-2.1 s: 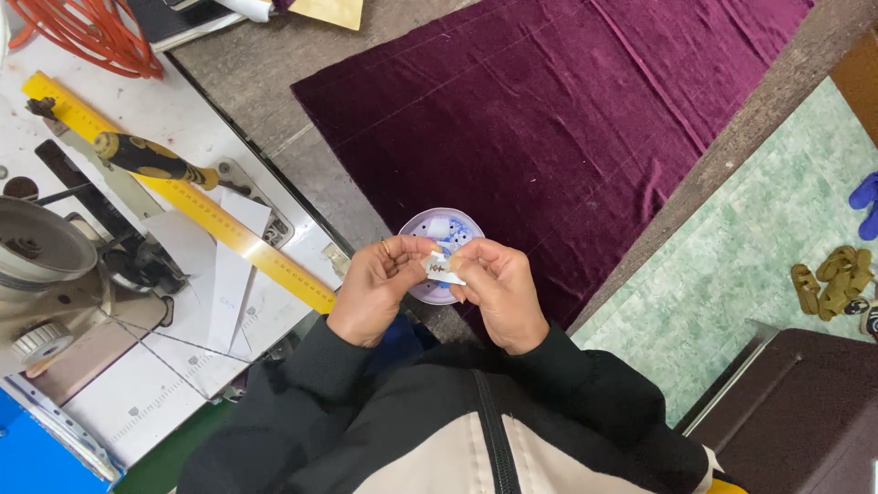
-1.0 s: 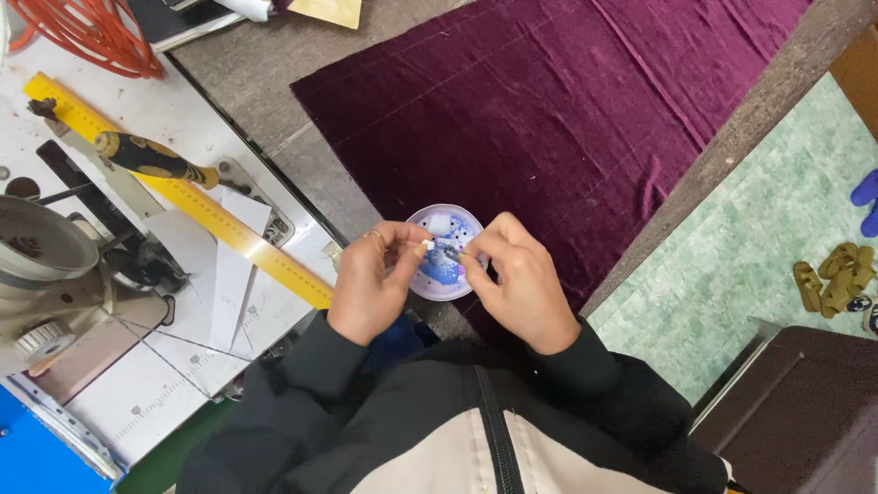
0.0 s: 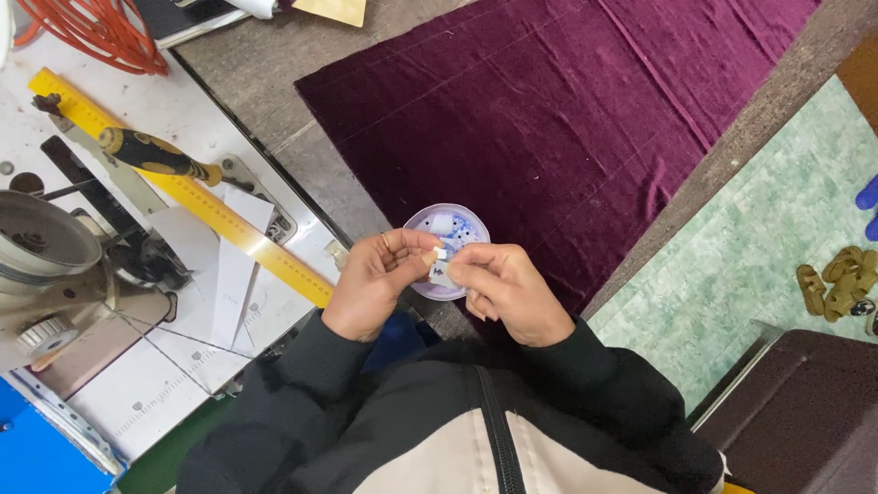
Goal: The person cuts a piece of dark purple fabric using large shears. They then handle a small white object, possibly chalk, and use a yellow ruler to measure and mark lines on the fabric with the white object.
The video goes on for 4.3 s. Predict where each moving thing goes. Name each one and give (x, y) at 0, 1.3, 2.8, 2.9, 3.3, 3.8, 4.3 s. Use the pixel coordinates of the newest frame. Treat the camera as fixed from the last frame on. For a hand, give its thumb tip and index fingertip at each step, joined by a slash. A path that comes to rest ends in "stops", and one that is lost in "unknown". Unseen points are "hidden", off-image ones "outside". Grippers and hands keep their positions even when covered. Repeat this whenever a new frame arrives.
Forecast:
metal razor blade: (442, 274) (461, 251) (456, 257) (455, 265) (466, 261) (470, 254) (441, 270)
right hand: (451, 271)/(441, 279) (467, 256)/(459, 261) (467, 254)/(460, 265) (461, 258)/(456, 273) (465, 249)/(460, 267) (471, 247)/(466, 261) (445, 265)/(439, 275)

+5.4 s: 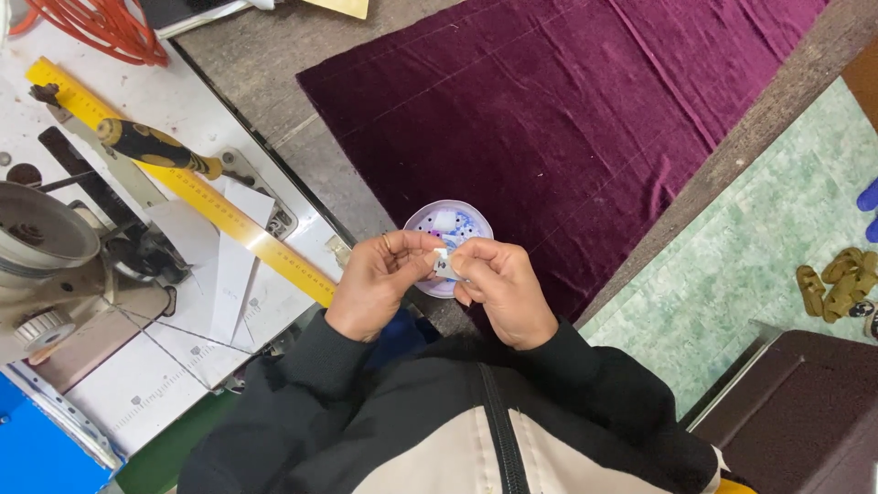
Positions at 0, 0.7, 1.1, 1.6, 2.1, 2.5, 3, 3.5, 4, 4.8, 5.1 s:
small white tailor's chalk: (439, 252) (441, 255) (438, 254) (450, 243) (488, 219) (509, 211) (522, 215) (519, 218) (457, 250) (546, 343) (595, 434)
metal razor blade: (444, 265) (446, 265) (449, 262) (451, 252) hidden hidden hidden hidden (215, 14) stops
round tin with perforated chalk tray: (449, 247) (449, 247) (449, 247) (449, 247) (457, 254) (460, 251) (257, 29) (212, 35) (226, 32) stops
long yellow ruler: (195, 192) (195, 192) (195, 192) (195, 192) (195, 192) (195, 192) (195, 192) (195, 192) (215, 231) (246, 286) (364, 370)
left hand: (440, 256)/(444, 243) (444, 259)/(448, 246) (440, 260)/(444, 245) (435, 252)/(446, 239) (479, 310)/(469, 207) (459, 260)/(472, 207) (301, 80)/outside (288, 89)/(242, 28) (286, 249)/(252, 250) (309, 314)/(281, 317) (416, 385)/(397, 377)
right hand: (450, 265)/(443, 271) (452, 265)/(444, 270) (456, 258)/(447, 263) (452, 264)/(447, 238) (485, 226)/(484, 234) (514, 214)/(505, 217) (526, 219)/(518, 220) (525, 223)/(516, 218) (461, 254)/(456, 253) (547, 339)/(545, 351) (599, 433)/(594, 438)

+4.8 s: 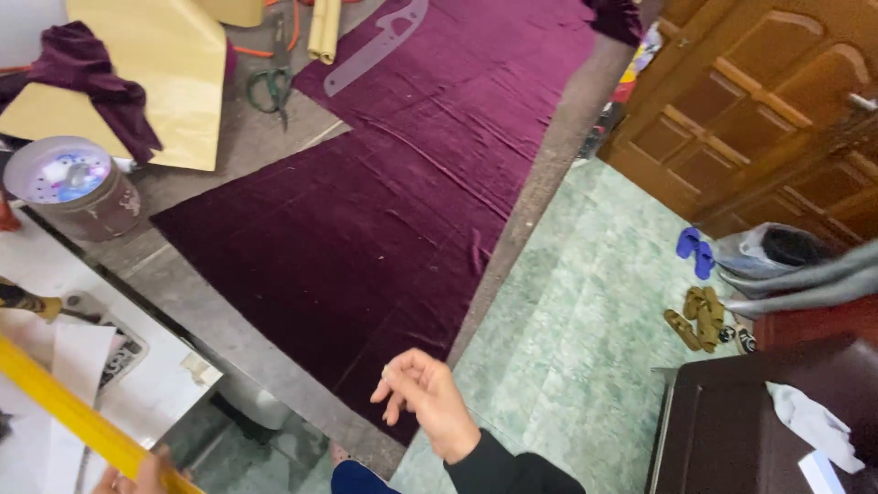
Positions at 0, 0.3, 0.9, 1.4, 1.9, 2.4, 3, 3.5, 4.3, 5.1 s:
small white tailor's chalk: (386, 370) (439, 438) (665, 243) (661, 174) (604, 104) (518, 56) hidden hidden hidden hidden
long yellow ruler: (82, 419) (212, 457) (673, 256) (654, 192) (608, 99) (410, 80) (463, 213) (515, 110) (529, 161) (496, 199)
left hand: (166, 441)/(131, 457) (283, 472)/(263, 472) (578, 332)/(570, 340) (517, 253)/(491, 222) (545, 175)/(525, 172) (434, 131)/(430, 136) (461, 213)/(466, 219) (489, 142)/(476, 153) (494, 287)/(483, 298) (450, 359)/(433, 372)
right hand: (384, 367)/(387, 379) (441, 434)/(440, 444) (667, 245)/(664, 245) (665, 172)/(661, 175) (606, 104)/(605, 106) (520, 56)/(519, 59) (518, 81)/(508, 90) (539, 101)/(532, 109) (536, 115)/(531, 122) (529, 99)/(521, 108)

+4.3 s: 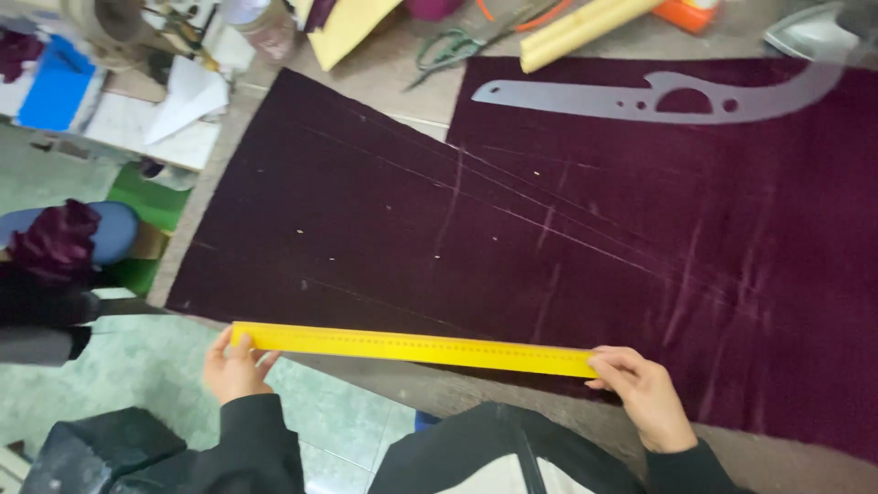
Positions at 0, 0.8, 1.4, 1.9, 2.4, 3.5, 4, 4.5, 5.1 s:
long yellow ruler: (416, 349) (402, 330) (549, 351) (469, 305) (404, 247) (410, 154) (402, 152) (392, 143) (364, 125)
left hand: (245, 339)/(233, 329) (270, 336)/(248, 321) unknown
right hand: (595, 363)/(585, 361) (618, 341)/(606, 335) (706, 394)/(701, 391) (703, 372)/(694, 367) (595, 300)/(589, 298) unknown

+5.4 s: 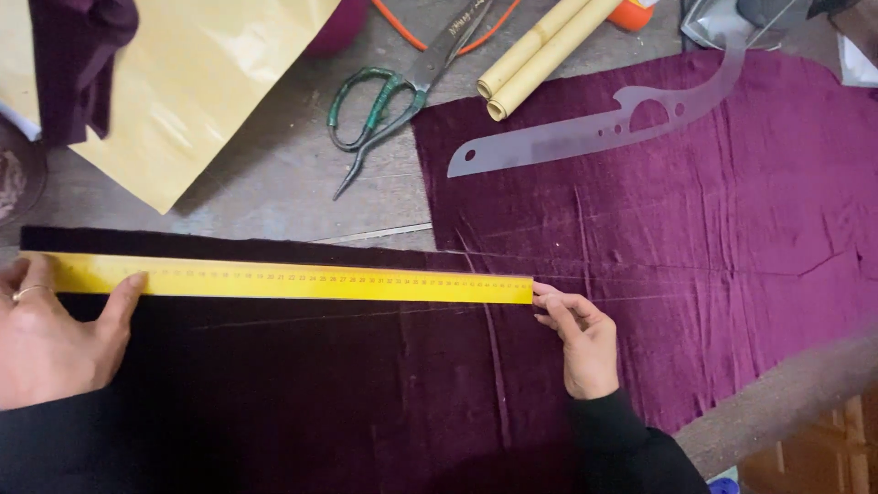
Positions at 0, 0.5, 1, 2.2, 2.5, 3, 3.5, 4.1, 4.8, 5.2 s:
small white tailor's chalk: hidden hidden hidden (106, 213) (85, 209) (85, 215) (70, 203) (33, 223) (26, 221) (20, 222)
long yellow ruler: (285, 281) (288, 280) (289, 276) (221, 277) (221, 280) (222, 280) (228, 277) (220, 278) (216, 278) (224, 282)
right hand: (549, 300)/(538, 299) (548, 298)/(539, 294) (550, 295)/(538, 293) (101, 207)/(109, 206) (87, 209)/(92, 214) (82, 213)/(88, 220) (65, 199)/(71, 206) (28, 222)/(32, 227) (22, 222)/(33, 224) (9, 225)/(30, 223)

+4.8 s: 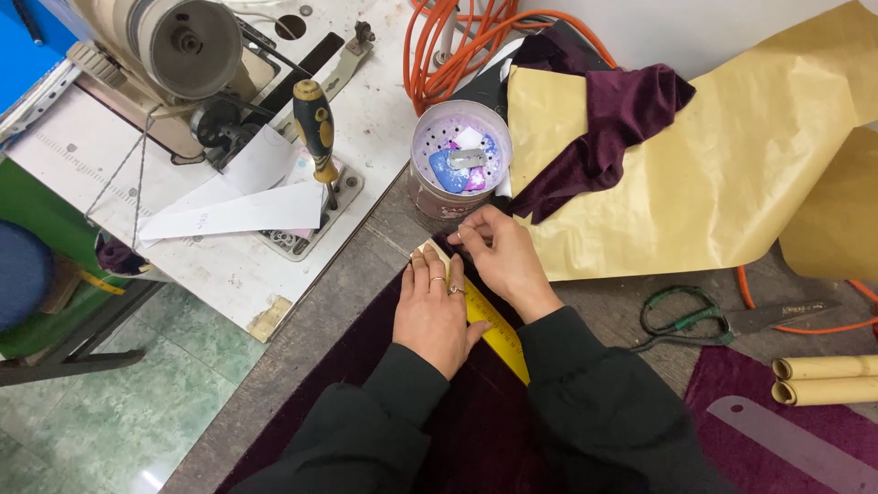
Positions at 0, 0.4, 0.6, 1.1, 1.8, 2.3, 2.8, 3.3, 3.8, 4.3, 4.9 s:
small white tailor's chalk: (460, 229) (457, 228) (459, 228) (477, 217) (462, 237) (468, 240) (467, 250) (442, 241) hidden hidden hidden
right hand: (460, 229)/(457, 232) (455, 227)/(457, 230) (459, 226)/(457, 230) (478, 218)/(476, 222) (461, 232)/(462, 235) (469, 235)/(468, 241) (472, 244)/(469, 246) (447, 239)/(447, 236) stops

